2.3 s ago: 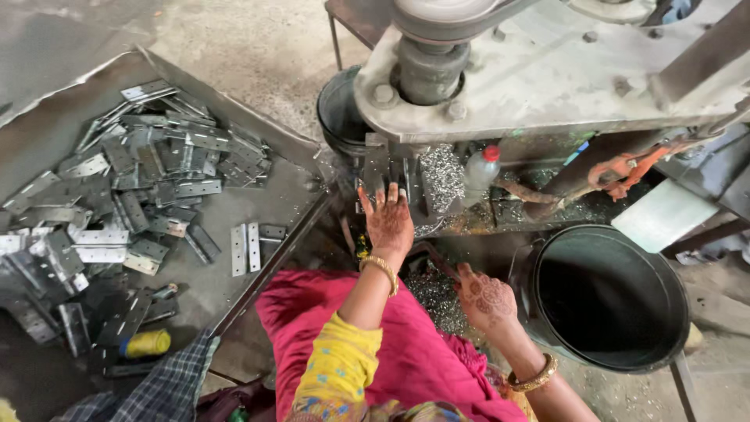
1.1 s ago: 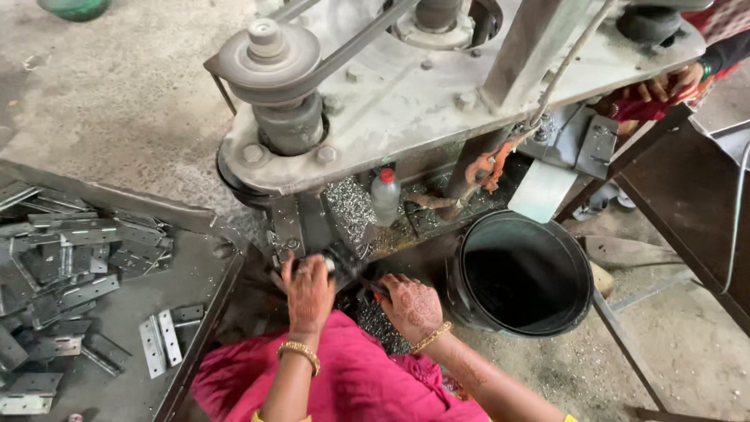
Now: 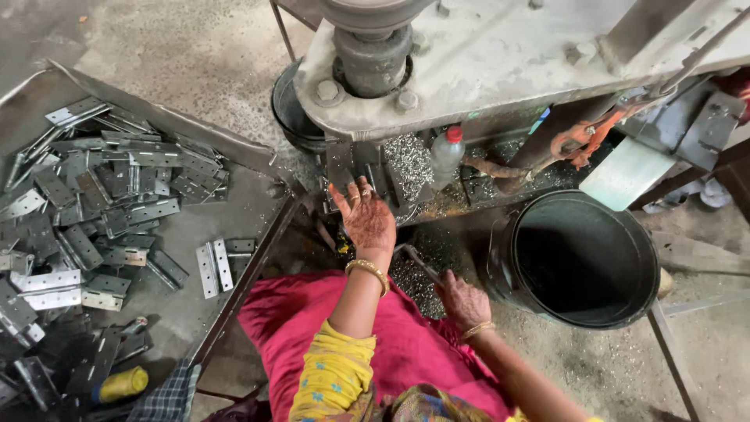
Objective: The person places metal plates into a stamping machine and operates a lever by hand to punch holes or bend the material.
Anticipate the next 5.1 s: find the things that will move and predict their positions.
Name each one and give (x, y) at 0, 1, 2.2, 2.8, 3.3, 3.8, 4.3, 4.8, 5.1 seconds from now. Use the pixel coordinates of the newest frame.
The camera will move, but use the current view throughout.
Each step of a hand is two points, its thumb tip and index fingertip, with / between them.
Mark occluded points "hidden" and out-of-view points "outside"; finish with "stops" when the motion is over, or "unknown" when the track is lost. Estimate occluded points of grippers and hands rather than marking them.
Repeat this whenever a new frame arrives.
bent metal lever handle: (420, 261) (421, 258) (423, 251) (410, 231) (413, 241) (423, 250) stops
steel hinge plate: (367, 176) (364, 173) (344, 168) (360, 150) stops
steel hinge plate: hidden hidden hidden (243, 235) (228, 235) (382, 196) (372, 187) (370, 183) (374, 176)
left hand: (377, 200)/(367, 185) (370, 194)/(365, 182) (360, 192)/(347, 171) (231, 247)/(224, 242) (243, 246)/(220, 235) (395, 224)/(385, 213) (378, 210)/(369, 195) (380, 210)/(373, 195) (382, 197)/(375, 187)
right hand: (436, 287)/(449, 282) (438, 286)/(451, 280) (444, 285)/(457, 271) (435, 240)/(443, 236) (437, 253)/(443, 247) (434, 269)/(446, 248) (442, 274)/(450, 261) (435, 286)/(445, 270) (442, 281)/(457, 281)

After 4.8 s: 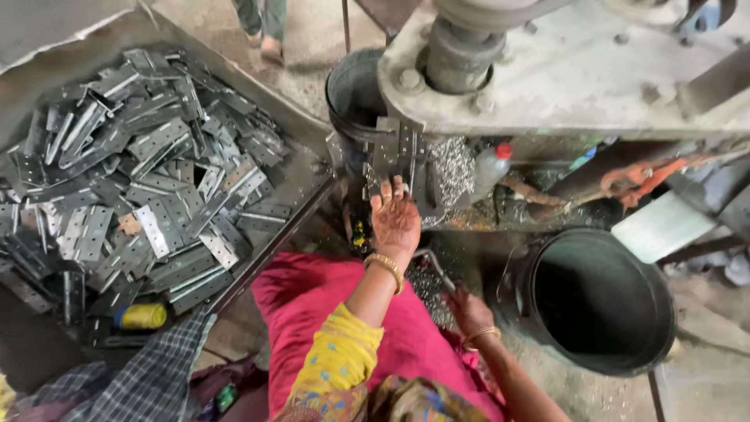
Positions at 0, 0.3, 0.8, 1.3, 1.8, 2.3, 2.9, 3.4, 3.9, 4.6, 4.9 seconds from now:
steel hinge plate: (407, 182) (411, 176) (409, 170) (410, 160) (411, 165) (421, 180) (407, 179) (413, 168) (413, 159) (416, 152) (416, 152)
left hand: (410, 209)/(406, 194) (415, 198)/(410, 187) (410, 188)/(405, 174) (410, 175)/(407, 163) (422, 201)/(409, 178) (435, 196)/(429, 188) (416, 201)/(410, 198) (421, 193)/(416, 186) (417, 193)/(411, 179) (237, 200)/(227, 190) (270, 190)/(265, 184)
right hand: (443, 296)/(456, 284) (451, 293)/(465, 297) (439, 298)/(452, 300) (446, 289)/(461, 292) (456, 288)/(469, 286) (452, 274)/(463, 261) (446, 296)/(456, 292) (446, 290)/(460, 287) (447, 295)/(459, 295) (450, 301)/(465, 300) (449, 304)/(464, 305)

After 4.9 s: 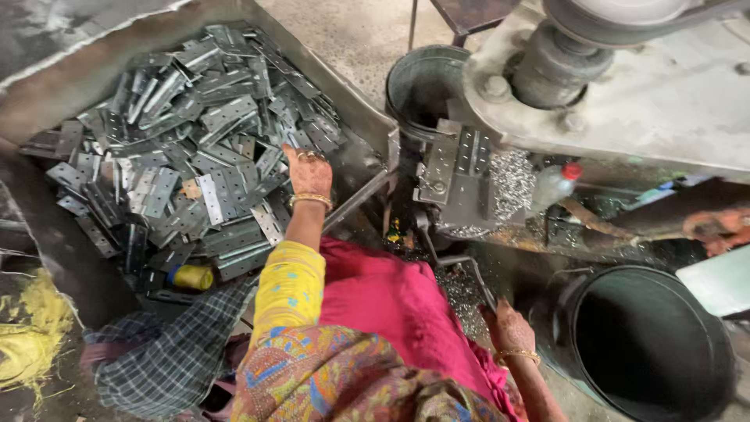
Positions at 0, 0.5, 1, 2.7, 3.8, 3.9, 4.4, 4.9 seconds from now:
bent metal lever handle: (477, 273) (480, 267) (488, 265) (482, 270) (482, 260) (484, 262) (482, 256) (477, 266)
steel hinge plate: (302, 155) (476, 202) (476, 183) (479, 155) (490, 163) (480, 181) stops
left hand: (319, 166)/(313, 160) (456, 210)/(471, 201) (473, 197)/(465, 181) (478, 163)/(482, 152) (495, 192)/(492, 176) (487, 204)/(483, 193) (464, 185)/(466, 168) (473, 196)/(464, 182)
right hand: (483, 307)/(498, 310) (485, 300)/(498, 295) (498, 287)/(515, 283) (482, 295)/(499, 294) (488, 285)/(503, 281) (489, 285)/(504, 278) (491, 286)/(506, 282) (481, 293)/(496, 293)

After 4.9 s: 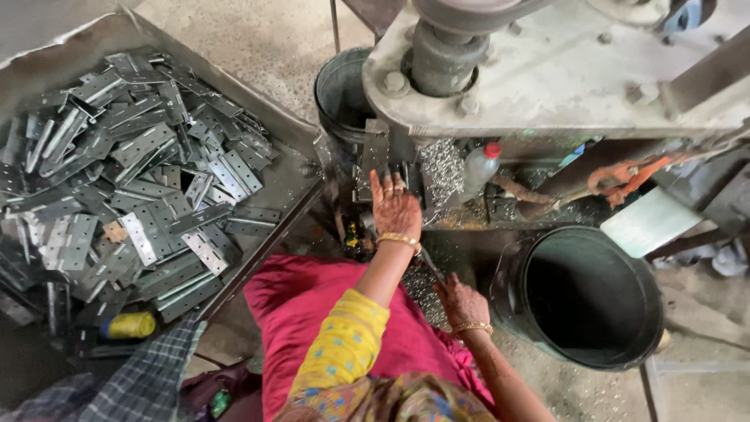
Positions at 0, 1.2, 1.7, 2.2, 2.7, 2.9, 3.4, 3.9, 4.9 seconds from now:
steel hinge plate: (402, 178) (388, 156) (384, 154) (401, 142) (401, 142) (401, 142) (401, 142) (401, 142) hidden
steel hinge plate: (253, 222) (253, 222) (253, 222) (265, 206) (286, 190) (361, 177) (400, 187) (397, 173) (395, 156)
left hand: (410, 195)/(401, 183) (399, 179)/(392, 165) (392, 181)/(390, 164) (266, 213)/(266, 191) (291, 191)/(273, 170) (348, 192)/(336, 174) (411, 206)/(403, 193) (407, 201)/(399, 189) (408, 185)/(403, 179)
right hand: (435, 285)/(449, 284) (429, 288)/(444, 288) (434, 294)/(447, 295) (443, 290)/(456, 287) (443, 287)/(455, 283) (439, 288)/(451, 285) (448, 280)/(463, 273) (441, 281)/(457, 283) (442, 279)/(455, 282)

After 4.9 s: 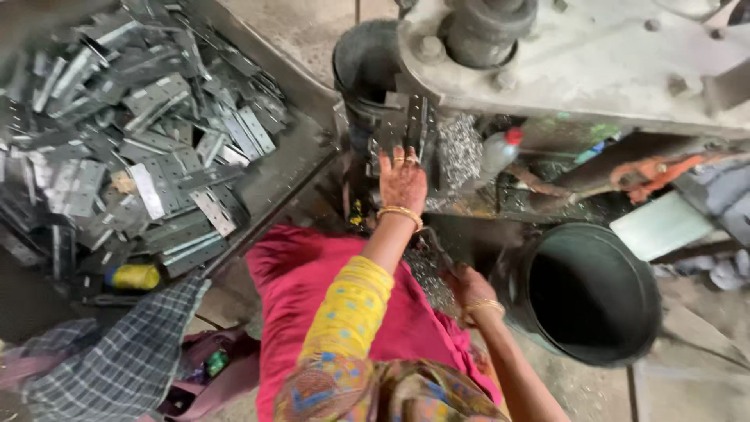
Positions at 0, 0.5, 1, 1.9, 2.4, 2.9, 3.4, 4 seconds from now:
bent metal lever handle: (434, 244) (440, 245) (436, 247) (437, 250) (436, 258) (432, 250) (438, 252) (443, 262)
steel hinge plate: (414, 143) (421, 134) (428, 180) (414, 167) (416, 172) (410, 154) (416, 145) (421, 127)
left hand: (422, 175)/(416, 169) (420, 162)/(417, 148) (420, 212)/(411, 190) (419, 187)/(413, 183) (417, 189)/(414, 182) (417, 181)/(412, 174) (414, 180)/(410, 163) (293, 170)/(265, 154)
right hand: (446, 272)/(458, 276) (448, 279)/(462, 283) (443, 271)/(458, 266) (443, 270)/(460, 269) (440, 280)/(453, 280) (442, 279)/(454, 282) (447, 286)/(461, 287) (447, 293)/(460, 293)

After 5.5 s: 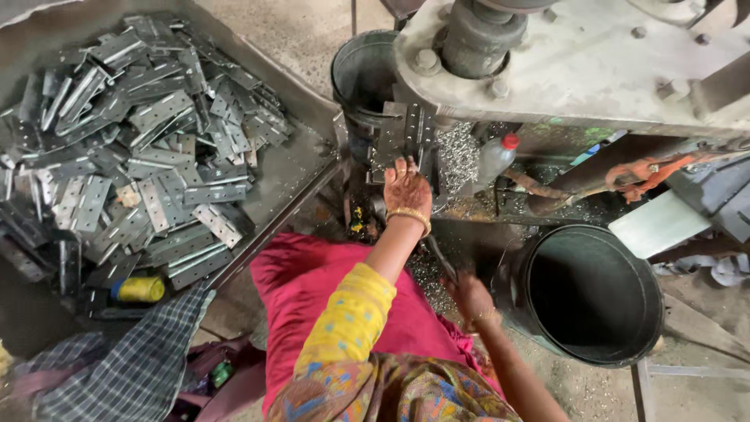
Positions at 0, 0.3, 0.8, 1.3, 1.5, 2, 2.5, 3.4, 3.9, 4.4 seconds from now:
bent metal lever handle: (436, 251) (437, 250) (435, 256) (432, 265) (434, 259) (433, 259) (434, 257) (427, 263) stops
left hand: (418, 186)/(412, 173) (418, 195)/(411, 184) (416, 192)/(410, 182) (419, 184)/(415, 170) (415, 186)/(413, 167) (424, 202)/(412, 180) (424, 178)/(418, 173) (413, 188)/(407, 178) (412, 185)/(408, 170) (392, 178)/(385, 156)
right hand: (444, 274)/(461, 274) (446, 277)/(462, 276) (442, 286)/(457, 288) (439, 292)/(454, 294) (444, 293)/(459, 295) (442, 282)/(455, 277) (438, 278)/(454, 267) (435, 288)/(447, 291) (433, 292)/(447, 296) (435, 299)/(441, 300)

